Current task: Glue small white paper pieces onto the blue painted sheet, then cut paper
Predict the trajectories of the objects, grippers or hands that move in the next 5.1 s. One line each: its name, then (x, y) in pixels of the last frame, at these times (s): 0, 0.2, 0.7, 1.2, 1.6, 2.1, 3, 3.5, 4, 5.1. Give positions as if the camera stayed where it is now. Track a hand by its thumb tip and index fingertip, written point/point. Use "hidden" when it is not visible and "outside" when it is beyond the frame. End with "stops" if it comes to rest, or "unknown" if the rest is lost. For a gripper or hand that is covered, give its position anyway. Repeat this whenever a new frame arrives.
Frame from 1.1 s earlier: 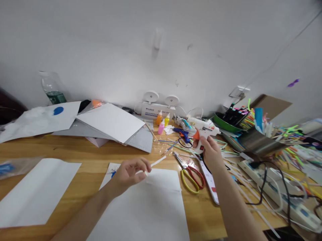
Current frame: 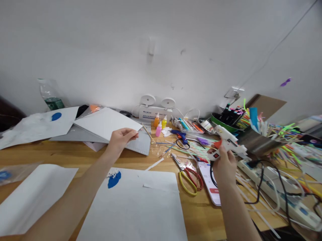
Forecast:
white hot glue gun: (226, 141) (244, 150) (190, 149) (173, 157) (171, 162) (169, 163) (168, 162) (173, 165) (172, 168) (172, 169)
small white paper piece: hidden hidden hidden (152, 167) (152, 168) (153, 167) (153, 167) (142, 158) stops
left hand: (137, 131)/(136, 133) (120, 125)/(119, 125) (147, 148)/(147, 149) (152, 168)/(151, 168) (152, 169)/(152, 169) (152, 169)/(153, 168) (152, 167)/(152, 167) (143, 159)/(142, 158) stops
right hand: (219, 146)/(219, 146) (227, 147)/(230, 148) (180, 155)/(181, 155) (156, 168)/(157, 162) (153, 169)/(153, 169) (156, 168)/(156, 167) (159, 167)/(157, 166) (166, 171)/(164, 176) (165, 176)/(166, 182) (166, 176)/(167, 182)

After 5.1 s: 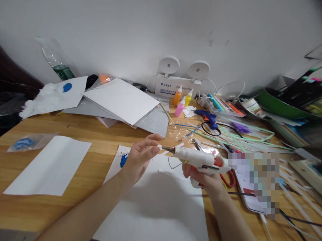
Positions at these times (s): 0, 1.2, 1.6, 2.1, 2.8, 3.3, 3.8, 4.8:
white hot glue gun: (199, 161) (205, 123) (205, 125) (207, 127) stops
small white paper piece: (159, 147) (153, 146) (153, 147) (156, 156) (87, 154) (121, 156) (127, 152) (127, 153)
left hand: (159, 149)/(158, 145) (155, 146)/(154, 144) (155, 147)/(154, 146) (158, 154)/(158, 153) (99, 150)/(98, 149) (125, 155)/(127, 156) (131, 151)/(132, 153) (130, 152)/(131, 154)
right hand: (190, 171)/(189, 176) (198, 124)/(203, 128) (203, 125)/(209, 126) (200, 130)/(196, 133) (219, 144)/(214, 147) (167, 150)/(163, 148) (169, 150)/(165, 149) (170, 150)/(167, 149)

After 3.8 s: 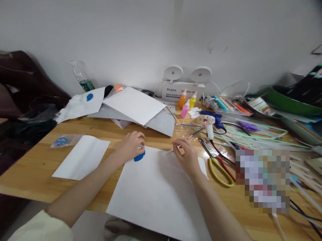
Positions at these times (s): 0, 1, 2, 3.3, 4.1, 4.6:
left hand: (144, 146)/(144, 148) (143, 148)/(143, 150) (143, 145)/(143, 147) (143, 147)/(143, 149) (143, 146)/(142, 146) (141, 140)/(140, 141)
right hand: (176, 146)/(172, 144) (177, 145)/(174, 144) (178, 144)/(175, 144) (178, 145)/(174, 144) (178, 144)/(175, 144) (190, 139)/(191, 139)

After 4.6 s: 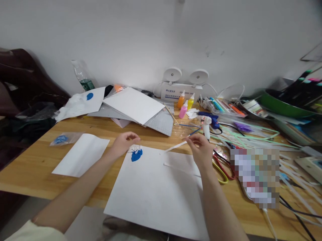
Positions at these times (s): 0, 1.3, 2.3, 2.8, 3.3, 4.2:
left hand: (140, 139)/(139, 140) (145, 219)/(147, 223) (135, 189)/(140, 196) outside outside (140, 102)/(140, 104)

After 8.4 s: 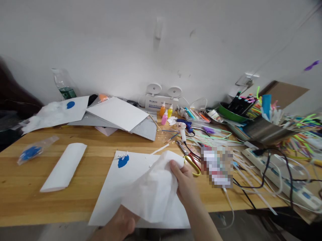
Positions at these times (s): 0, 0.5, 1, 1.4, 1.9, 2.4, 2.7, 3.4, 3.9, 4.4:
red and yellow scissors: (190, 159) (189, 158) (192, 161) (209, 165) (196, 171) (169, 162) (162, 158) (160, 150) stops
crumpled white tissue sheet: (153, 189) (149, 180) (135, 175) (133, 152) (143, 129) (148, 110) (142, 107) (147, 109) stops
left hand: (134, 199)/(146, 196) (148, 195)/(148, 186) (127, 180)/(131, 169) (127, 155)/(129, 143) (134, 130)/(138, 122) (139, 113)/(145, 105) (132, 111)/(137, 104) (136, 112)/(142, 105) (138, 113)/(144, 105) (139, 112)/(146, 104)
right hand: (171, 162)/(166, 165) (191, 161)/(192, 160) (192, 163)/(194, 165) (203, 161)/(196, 160) (188, 164)/(179, 161) (164, 152)/(156, 155) (148, 162)/(148, 157) (154, 150)/(149, 151) (157, 146)/(150, 151) (159, 148)/(150, 156)

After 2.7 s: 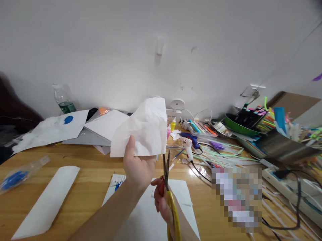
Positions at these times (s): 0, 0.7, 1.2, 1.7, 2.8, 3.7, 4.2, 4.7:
red and yellow scissors: (169, 193) (167, 187) (169, 187) (169, 189) (167, 188) (172, 191) (175, 191) (177, 192)
crumpled white tissue sheet: (144, 129) (149, 131) (151, 131) (152, 132) (151, 133) (156, 133) (161, 136) (161, 138)
left hand: (133, 135)/(138, 125) (137, 136)/(144, 126) (139, 136)/(146, 126) (141, 135)/(149, 126) (141, 136)/(146, 126) (144, 138)/(149, 128) (148, 141)/(154, 132) (150, 141)/(155, 131)
right hand: (152, 197)/(151, 186) (159, 185)/(152, 182) (164, 183)/(153, 184) (166, 185)/(154, 190) (167, 188)/(154, 193) (173, 191)/(157, 201) (173, 190)/(160, 199) (177, 189)/(164, 201)

